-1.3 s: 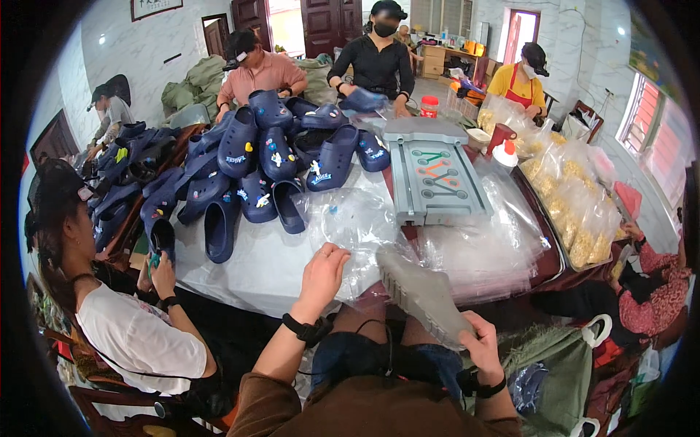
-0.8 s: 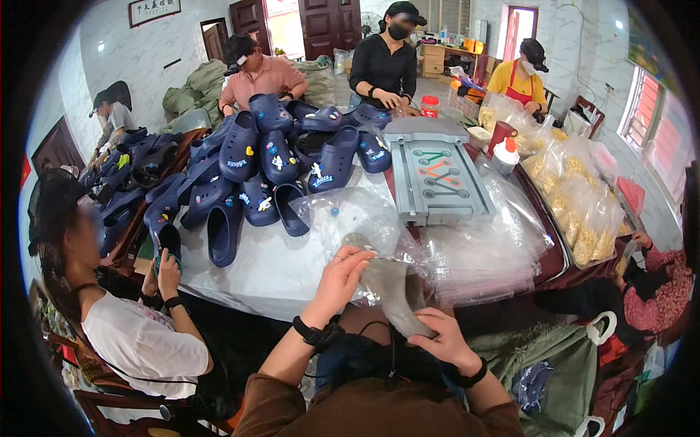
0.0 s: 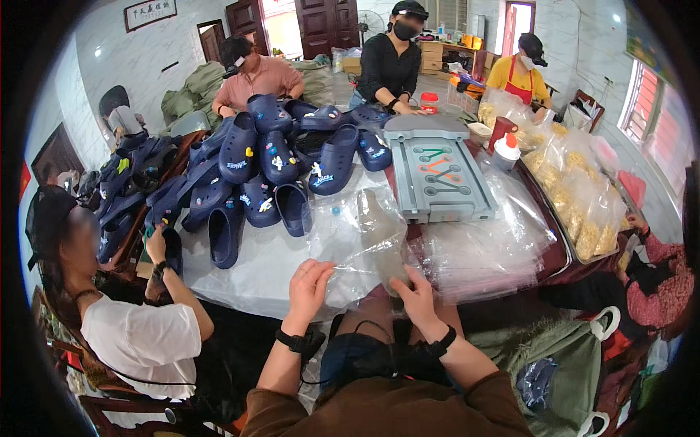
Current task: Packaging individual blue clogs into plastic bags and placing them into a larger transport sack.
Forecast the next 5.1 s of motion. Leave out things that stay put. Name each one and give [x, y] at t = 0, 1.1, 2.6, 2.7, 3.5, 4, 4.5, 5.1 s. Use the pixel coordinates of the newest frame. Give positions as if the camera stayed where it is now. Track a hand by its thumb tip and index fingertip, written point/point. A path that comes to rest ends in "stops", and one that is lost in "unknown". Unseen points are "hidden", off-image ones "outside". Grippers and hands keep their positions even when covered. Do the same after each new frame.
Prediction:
grey clog: [382, 240] [389, 230] [375, 215] [376, 221] [374, 225] [376, 224] [374, 222] [370, 233]
navy blue clog with charms: [293, 208] [292, 240] [345, 226] [346, 229] [343, 234] [344, 236] [342, 226] [339, 234]
clear plastic bag: [355, 246] [361, 239] [360, 225] [365, 227] [363, 229] [365, 228] [361, 227] [357, 233]
left hand: [329, 270]/[333, 265] [309, 284]/[293, 285] [363, 266]/[359, 268] [358, 272]/[350, 266] [345, 275]/[345, 266] [351, 274]/[348, 269] [340, 270]/[340, 267] [343, 276]/[338, 260]
right hand: [392, 280]/[394, 268] [386, 267]/[387, 259] [379, 258]/[377, 252] [383, 260]/[381, 254] [374, 280]/[386, 257] [375, 272]/[384, 258] [369, 265]/[384, 256] [374, 288]/[386, 262]

